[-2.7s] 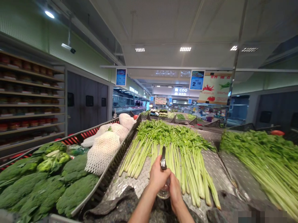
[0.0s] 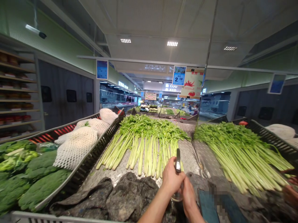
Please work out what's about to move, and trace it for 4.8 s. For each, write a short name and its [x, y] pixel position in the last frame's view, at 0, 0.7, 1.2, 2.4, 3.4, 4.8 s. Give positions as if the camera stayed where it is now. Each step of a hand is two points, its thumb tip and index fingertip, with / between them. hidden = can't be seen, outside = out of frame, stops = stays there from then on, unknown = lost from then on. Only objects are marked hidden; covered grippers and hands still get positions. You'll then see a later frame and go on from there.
clear spray bottle with black nozzle: [178, 172] [162, 171] [151, 169] [115, 171] [124, 171] [169, 172]
left hand: [180, 174]/[177, 160] [166, 173]/[163, 161] [155, 169]/[153, 159] [119, 168]/[118, 160] [126, 170]/[126, 159] [172, 173]/[170, 162]
right hand: [182, 173]/[176, 175] [167, 175]/[162, 176] [157, 171]/[151, 175] [122, 170]/[117, 175] [128, 171]/[124, 176] [174, 173]/[167, 172]

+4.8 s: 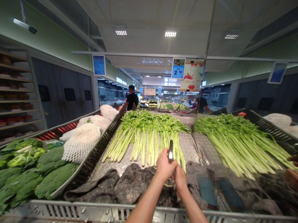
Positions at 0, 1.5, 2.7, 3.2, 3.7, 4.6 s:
clear spray bottle with black nozzle: [171, 160] [169, 159] [143, 158] [131, 160] [123, 163] [137, 159]
left hand: [174, 161]/[171, 151] [173, 159]/[170, 149] [147, 156]/[145, 151] [136, 157]/[134, 152] [128, 161]/[125, 154] [141, 157]/[138, 148]
right hand: [175, 161]/[169, 160] [175, 161]/[169, 164] [149, 158]/[145, 163] [138, 159]/[133, 164] [131, 161]/[125, 166] [143, 158]/[139, 165]

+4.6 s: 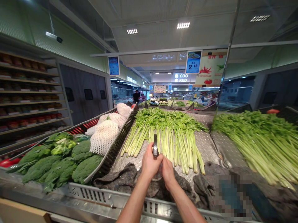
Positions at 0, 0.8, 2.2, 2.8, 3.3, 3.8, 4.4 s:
clear spray bottle with black nozzle: [156, 155] [165, 154] [182, 159] [191, 159] [198, 161] [195, 159] [180, 157]
left hand: [160, 154]/[156, 145] [169, 153]/[166, 146] [187, 158]/[181, 148] [197, 159]/[191, 148] [203, 161]/[196, 147] [200, 160]/[193, 146] [184, 155]/[179, 146]
right hand: [161, 155]/[158, 161] [170, 154]/[166, 158] [187, 160]/[180, 160] [196, 161]/[189, 159] [201, 162]/[195, 161] [200, 161]/[193, 161] [185, 157]/[178, 157]

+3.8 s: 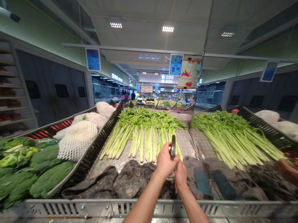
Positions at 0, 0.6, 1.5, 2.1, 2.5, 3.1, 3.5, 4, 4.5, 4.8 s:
clear spray bottle with black nozzle: [173, 155] [160, 155] [143, 153] [128, 149] [119, 149] [112, 149] [114, 150] [124, 153] [141, 156] [149, 157]
left hand: [177, 155]/[172, 144] [163, 153]/[159, 145] [147, 150]/[143, 141] [132, 146]/[128, 138] [123, 146]/[120, 138] [117, 145]/[113, 137] [119, 146]/[117, 140] [128, 150]/[126, 143] [145, 153]/[140, 143] [153, 155]/[149, 147]
right hand: [177, 157]/[171, 157] [164, 155]/[158, 155] [148, 152]/[144, 154] [133, 149]/[129, 149] [124, 149]/[120, 147] [118, 148]/[113, 148] [120, 149]/[115, 150] [128, 154]/[124, 153] [146, 157]/[141, 157] [153, 158]/[148, 157]

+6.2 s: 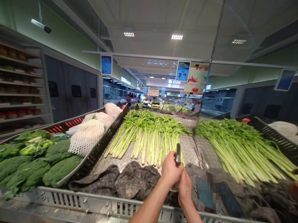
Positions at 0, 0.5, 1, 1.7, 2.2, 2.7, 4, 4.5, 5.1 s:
clear spray bottle with black nozzle: [178, 164] [182, 165] [177, 160] [164, 156] [155, 156] [149, 156] [131, 152] [122, 152] [121, 151]
left hand: [181, 164]/[178, 156] [185, 165]/[181, 155] [180, 160]/[176, 148] [166, 155]/[163, 144] [158, 154]/[155, 145] [152, 154]/[149, 146] [135, 150]/[131, 141] [127, 149]/[123, 140] [127, 148]/[124, 142]
right hand: [181, 168]/[176, 168] [184, 169]/[179, 165] [180, 163]/[174, 161] [167, 159]/[163, 156] [158, 158]/[155, 156] [152, 157]/[149, 155] [135, 154]/[131, 154] [127, 152]/[123, 152] [127, 152]/[121, 155]

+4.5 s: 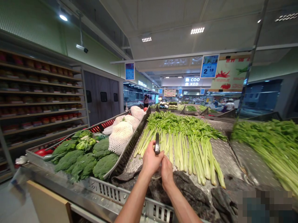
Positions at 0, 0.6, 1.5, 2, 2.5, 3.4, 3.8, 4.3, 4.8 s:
clear spray bottle with black nozzle: [157, 154] [156, 152] [169, 155] [179, 156] [187, 161] [203, 165] [209, 168] [213, 169] [218, 171]
left hand: [162, 151]/[156, 142] [162, 150]/[157, 144] [175, 154]/[170, 146] [184, 154]/[178, 145] [193, 158]/[185, 147] [209, 164]/[200, 152] [214, 167]/[205, 152] [219, 170]/[212, 157] [225, 172]/[216, 157]
right hand: [162, 155]/[157, 153] [162, 154]/[156, 157] [176, 157]/[169, 158] [185, 158]/[177, 156] [193, 163]/[186, 160] [209, 168]/[200, 165] [214, 171]/[205, 168] [219, 173]/[209, 170] [223, 176]/[213, 171]

